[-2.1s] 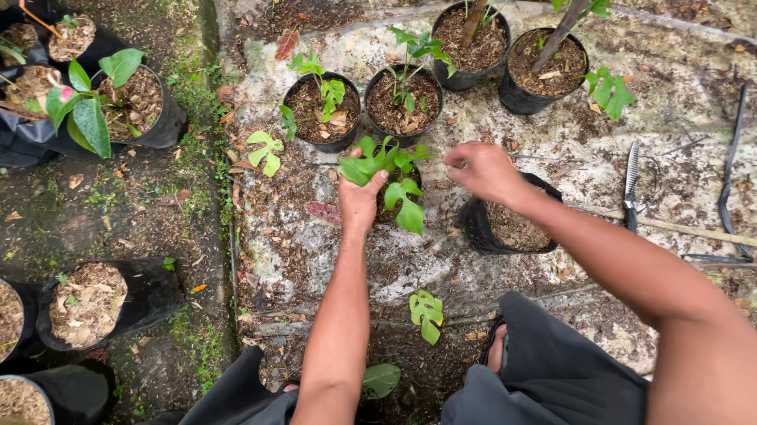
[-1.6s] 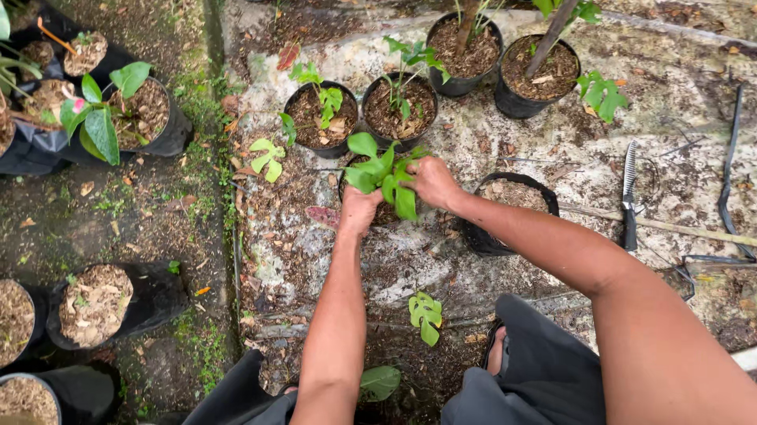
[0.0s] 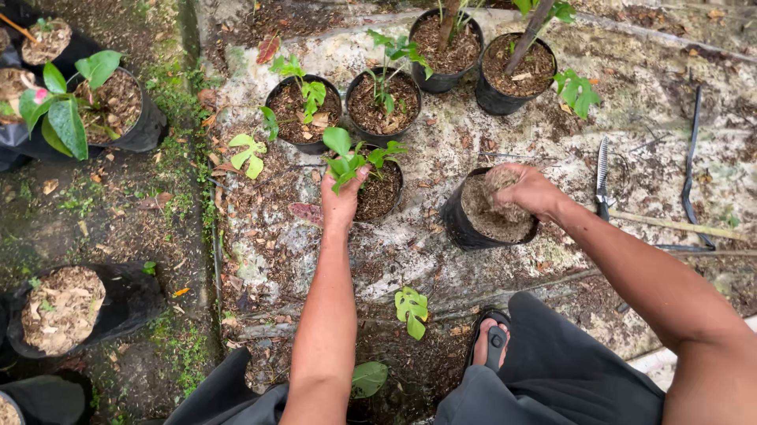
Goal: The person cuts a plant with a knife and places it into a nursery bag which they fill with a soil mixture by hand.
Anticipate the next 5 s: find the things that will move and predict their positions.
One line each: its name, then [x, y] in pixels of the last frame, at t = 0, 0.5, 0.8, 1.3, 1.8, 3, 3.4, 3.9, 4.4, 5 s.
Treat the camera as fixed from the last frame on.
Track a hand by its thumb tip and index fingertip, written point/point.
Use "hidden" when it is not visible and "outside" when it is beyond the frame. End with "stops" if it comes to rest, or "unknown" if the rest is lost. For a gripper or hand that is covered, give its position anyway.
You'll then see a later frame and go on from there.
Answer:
left hand: [370, 170]/[357, 157] [369, 197]/[365, 177] [368, 194]/[362, 174] [369, 174]/[359, 158] [357, 169]/[335, 149] [380, 173]/[340, 140] [378, 171]/[342, 138] [377, 171]/[341, 140] [377, 171]/[342, 138] [378, 169]/[346, 136]
right hand: [494, 203]/[483, 174] [365, 175]/[343, 141] [374, 164]/[360, 160] [391, 165]/[381, 152] [488, 234]/[473, 202] [500, 216]/[480, 195] [500, 208]/[493, 183] [495, 205]/[488, 186] [487, 221]/[476, 196] [486, 211]/[488, 186]

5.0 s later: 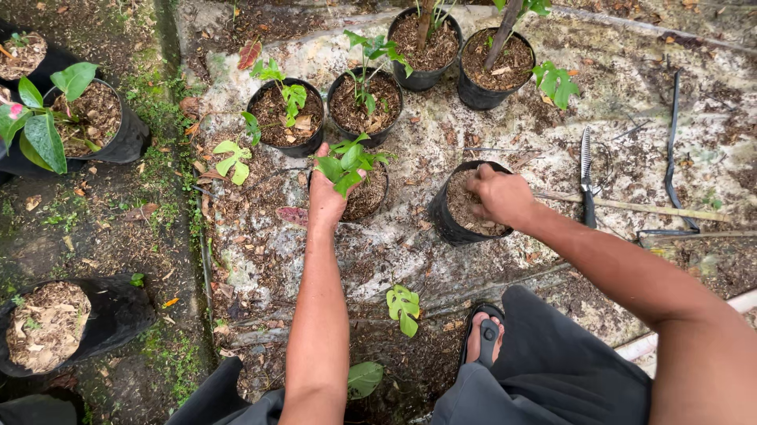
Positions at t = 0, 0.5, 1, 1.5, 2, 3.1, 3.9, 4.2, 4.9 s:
left hand: [363, 172]/[330, 141] [360, 177]/[325, 146] [368, 174]/[330, 134] [367, 171]/[334, 130] [361, 159]/[348, 135] [344, 208]/[326, 187] [335, 209]/[337, 196] [341, 208]/[335, 201] [335, 187]/[336, 174]
right hand: [473, 208]/[473, 183] [544, 157]/[577, 160] [484, 224]/[456, 197] [484, 220]/[471, 190] [364, 220]/[340, 208] [380, 201]/[381, 182] [375, 191]/[370, 183] [375, 200]/[380, 197] [380, 187]/[367, 171]

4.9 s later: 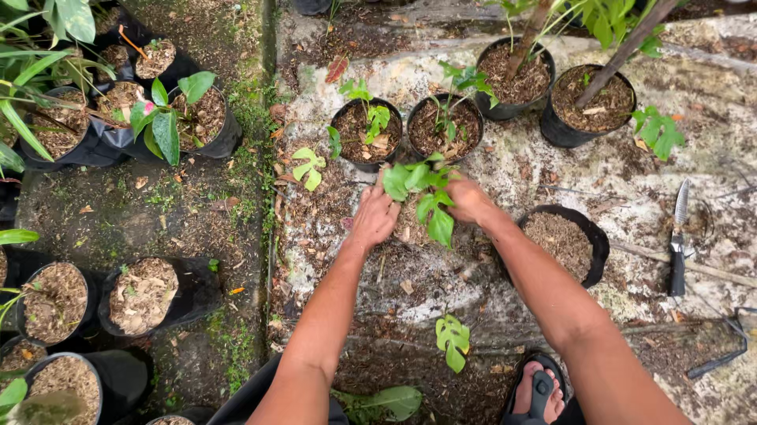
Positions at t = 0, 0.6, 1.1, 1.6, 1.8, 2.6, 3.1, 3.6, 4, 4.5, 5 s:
black pot with broad-leaved cutting: [420, 210] [414, 210] [410, 212] [416, 216] [410, 210] [415, 214] [528, 151] [657, 179] stops
black pot with slender dark-leaved cutting: [445, 129] [445, 129] [445, 129] [445, 129] [445, 129] [445, 129] [445, 129] [445, 129] [445, 129] [447, 182] [359, 183]
left hand: [397, 201]/[400, 189] [386, 204]/[369, 189] [405, 226]/[374, 194] [389, 228]/[386, 217] [393, 223]/[389, 194] [383, 217]/[372, 210] [509, 188]/[499, 158] [498, 208]/[499, 209] [425, 219]/[424, 217] [412, 211]/[399, 199] [334, 220]/[329, 203]
right hand: [440, 206]/[429, 189] [449, 195]/[456, 174] [447, 213]/[453, 182] [445, 211]/[442, 200] [444, 214]/[430, 194] [442, 217]/[447, 204] [608, 174]/[587, 169] [672, 208]/[668, 204] [476, 144]/[482, 151] [479, 196]/[476, 187] [436, 199]/[461, 183]

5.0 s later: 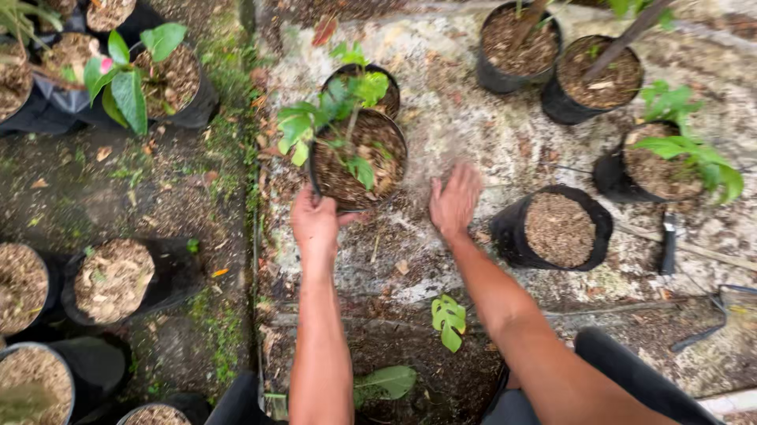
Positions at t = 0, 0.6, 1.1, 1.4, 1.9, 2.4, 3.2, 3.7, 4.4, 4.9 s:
black pot with slender dark-leaved cutting: [358, 159] [346, 163] [422, 184] [429, 179] [433, 186] stops
green split leaf with dark spots: [448, 320] [448, 320] [448, 320] [448, 320] [448, 320] [394, 313] [311, 180] [130, 178] [145, 161] [145, 161]
pale green split leaf: [298, 138] [298, 138] [298, 138] [298, 138] [298, 138] [298, 138] [298, 138] [298, 138] [274, 134] [179, 195]
reddish-purple speckled leaf: [353, 204] [353, 204] [353, 204] [353, 204] [353, 204] [353, 204] [235, 194] [147, 186] [160, 198] [160, 198]
left hand: [330, 199]/[324, 180] [320, 202]/[317, 182] [396, 213]/[387, 196] [403, 208]/[382, 191] [374, 182]/[370, 182] [401, 204]/[392, 191] [282, 228]/[278, 223] [306, 231]/[271, 232] [324, 241]/[272, 226] [324, 241]/[272, 225]
right hand: [434, 179]/[460, 162] [401, 286]/[375, 260] [504, 154]/[493, 159] [500, 149]/[487, 151] [401, 287]/[398, 259] [400, 283]/[396, 273] [330, 173]/[334, 168] [160, 210]/[176, 197] [259, 158]/[253, 143] [297, 135]/[305, 105]

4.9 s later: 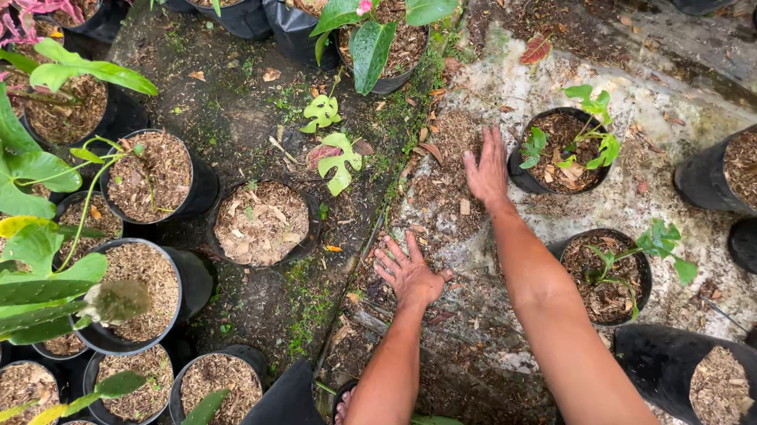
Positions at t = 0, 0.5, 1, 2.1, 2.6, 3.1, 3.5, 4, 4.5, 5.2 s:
black pot with slender dark-leaved cutting: [603, 277] [603, 277] [603, 277] [603, 277] [590, 266] [597, 268] [623, 282] [635, 285] [635, 285] [642, 279]
left hand: [451, 273]/[403, 231] [452, 273]/[404, 232] [428, 283]/[400, 250] [524, 255]/[523, 245] [588, 283]/[602, 256] [561, 243]/[555, 219] [607, 313]/[572, 292] [614, 304]/[606, 268] [631, 296]/[619, 267] [635, 284]/[630, 247]
right hand: [466, 151]/[489, 124] [422, 190]/[421, 168] [471, 244]/[463, 224] [475, 331]/[478, 320] [631, 250]/[632, 252] [662, 278]/[670, 262] [755, 297]/[749, 281] [691, 413]/[705, 359] [691, 377]/[690, 347] [705, 378]/[685, 340]

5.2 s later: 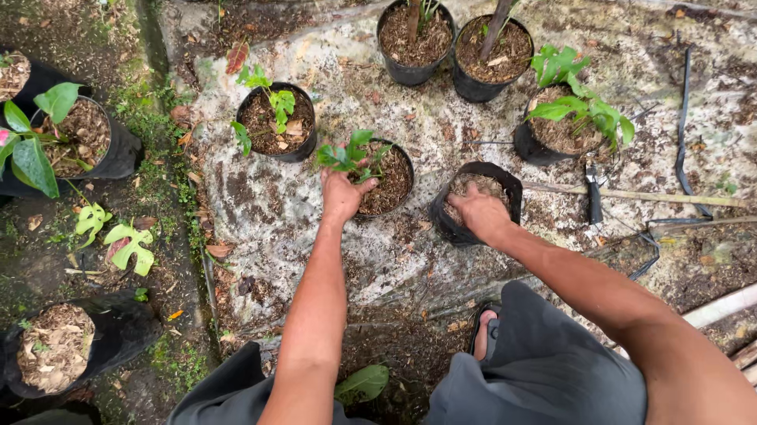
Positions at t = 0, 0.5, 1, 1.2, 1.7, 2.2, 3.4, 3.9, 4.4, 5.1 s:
black pot with slender dark-leaved cutting: [377, 178] [375, 181] [373, 184] [375, 189] [376, 188] [369, 183] stops
left hand: [376, 185]/[360, 162] [373, 182]/[362, 167] [351, 194]/[353, 171] [369, 206]/[358, 165] [354, 213]/[349, 190] [341, 193]/[313, 167] [375, 189]/[357, 170] [366, 187]/[362, 180] [374, 197]/[369, 181] [338, 187]/[344, 178]
right hand: [473, 211]/[449, 194] [437, 206]/[431, 173] [377, 243]/[379, 195] [395, 236]/[390, 202] [401, 221]/[403, 224] [396, 182]/[387, 172] [467, 236]/[456, 205] [463, 201]/[459, 187] [369, 170]/[346, 157] [383, 172]/[364, 162]

